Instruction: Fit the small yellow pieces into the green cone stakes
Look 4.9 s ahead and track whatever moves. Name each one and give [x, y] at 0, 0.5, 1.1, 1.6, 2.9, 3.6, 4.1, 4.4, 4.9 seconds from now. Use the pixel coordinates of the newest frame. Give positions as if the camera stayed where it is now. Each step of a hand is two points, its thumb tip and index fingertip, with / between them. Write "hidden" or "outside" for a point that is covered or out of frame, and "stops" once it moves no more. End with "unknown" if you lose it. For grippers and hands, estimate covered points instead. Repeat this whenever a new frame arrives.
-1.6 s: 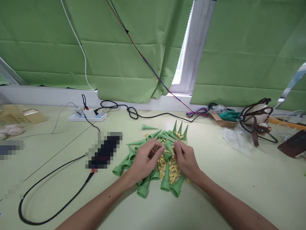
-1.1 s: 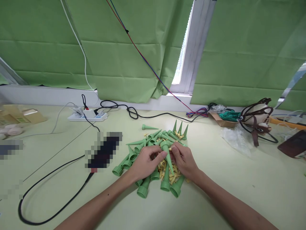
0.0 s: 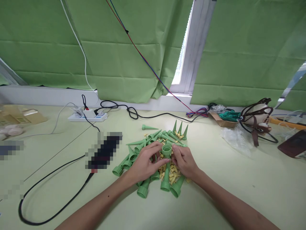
left hand: [169, 158]/[164, 160] [166, 157]/[173, 155] [167, 156]/[165, 155] [166, 151]/[163, 161] [168, 155]/[162, 160] [168, 159]/[166, 160] [165, 153]/[167, 147] [164, 147]/[161, 158] [167, 152]/[159, 160]
right hand: [173, 145]/[176, 161] [172, 146]/[176, 164] [174, 146]/[176, 162] [175, 146]/[176, 160] [170, 148]/[176, 159] [170, 147]/[176, 160] [172, 144]/[176, 158] [174, 142]/[176, 155] [172, 146]/[174, 158]

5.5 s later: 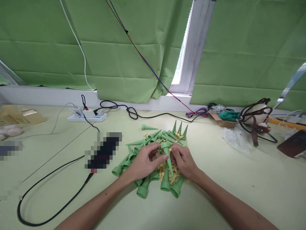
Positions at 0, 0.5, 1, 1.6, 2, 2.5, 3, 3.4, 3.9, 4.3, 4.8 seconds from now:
green cone stake: [168, 156] [166, 152] [166, 153] [171, 149] [167, 152] [166, 150] [166, 151] [167, 152] [165, 148] [165, 148] [164, 150]
left hand: [167, 156]/[160, 157] [168, 158]/[168, 152] [165, 157]/[170, 151] [166, 149]/[165, 162] [166, 151]/[161, 163] [169, 158]/[166, 161] [167, 157]/[161, 160] [165, 157]/[170, 154] [163, 151]/[169, 151] [164, 151]/[164, 159] [165, 152]/[157, 164]
right hand: [172, 147]/[176, 159] [172, 145]/[176, 163] [171, 145]/[176, 165] [178, 143]/[177, 159] [172, 147]/[175, 159] [171, 148]/[174, 157] [169, 146]/[174, 159] [170, 144]/[175, 165] [169, 146]/[173, 163] [169, 149]/[172, 165] [168, 151]/[173, 163]

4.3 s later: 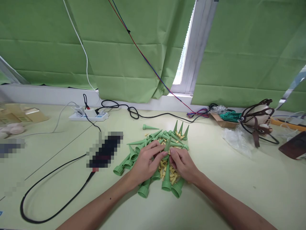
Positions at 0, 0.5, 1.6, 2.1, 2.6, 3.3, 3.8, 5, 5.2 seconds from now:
green cone stake: [167, 148] [165, 150] [166, 147] [166, 147] [165, 146] [165, 146] [161, 148] [162, 164] [162, 164]
left hand: [165, 151]/[166, 158] [166, 152]/[158, 163] [165, 148]/[163, 162] [165, 148]/[164, 162] [166, 147]/[164, 159] [166, 147]/[165, 157] [164, 148]/[162, 146] [162, 150]/[163, 152] [162, 150]/[163, 153]
right hand: [170, 149]/[173, 165] [170, 151]/[174, 163] [163, 158]/[169, 165] [164, 159]/[167, 165] [164, 157]/[170, 165] [164, 157]/[170, 165] [176, 147]/[177, 155] [176, 158]/[177, 157] [175, 158]/[178, 158]

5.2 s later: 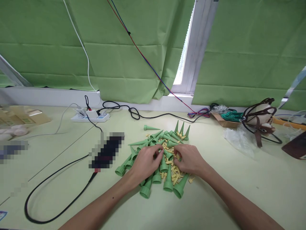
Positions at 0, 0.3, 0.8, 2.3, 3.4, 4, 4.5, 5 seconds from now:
small yellow piece: hidden hidden hidden [166, 152] [167, 150] [171, 146] stops
left hand: [163, 150]/[164, 153] [164, 151]/[165, 153] [163, 151]/[165, 154] [167, 154]/[166, 161] [163, 151]/[166, 153] [171, 160]/[167, 160] [173, 169]/[163, 166] [172, 170]/[161, 166]
right hand: [177, 158]/[179, 158] [177, 158]/[178, 157] [177, 157]/[178, 157] [167, 152]/[168, 155] [170, 151]/[167, 150] [173, 147]/[171, 147] stops

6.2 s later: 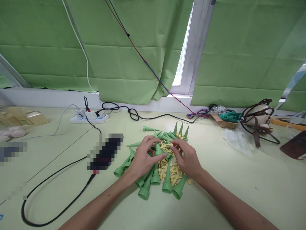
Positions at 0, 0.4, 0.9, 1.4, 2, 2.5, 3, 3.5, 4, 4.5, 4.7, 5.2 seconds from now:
small yellow piece: [171, 145] [170, 146] [168, 147] [166, 148] stops
left hand: [166, 152]/[162, 143] [164, 152]/[161, 141] [164, 153]/[165, 142] [165, 155]/[166, 143] [165, 155]/[168, 145] [165, 155]/[168, 145] [165, 155]/[167, 145] [164, 154]/[168, 145] [164, 155]/[168, 146] [164, 155]/[167, 145] [164, 154]/[166, 143] [165, 155]/[167, 146]
right hand: [173, 146]/[170, 146] [173, 147]/[170, 146] [171, 149]/[168, 148] [170, 150]/[167, 149] [169, 150]/[169, 152] [169, 149]/[167, 152] [169, 150]/[167, 151] [168, 150]/[166, 150] [169, 150]/[167, 152] [168, 150]/[167, 151] [168, 151]/[166, 148] [169, 150]/[169, 153]

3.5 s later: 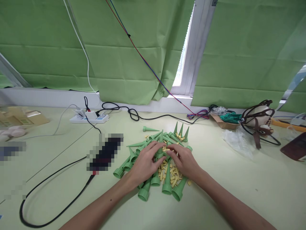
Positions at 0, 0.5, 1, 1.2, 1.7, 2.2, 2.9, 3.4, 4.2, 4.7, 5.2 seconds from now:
right hand: [168, 151]/[166, 151] [169, 151]/[168, 153] [168, 151]/[167, 152] [168, 152]/[166, 149] [170, 151]/[169, 154] [168, 152]/[167, 152] [169, 152]/[168, 155] [169, 153]/[166, 151] [169, 152]/[168, 157] [168, 153]/[166, 153] [168, 154]/[168, 156]

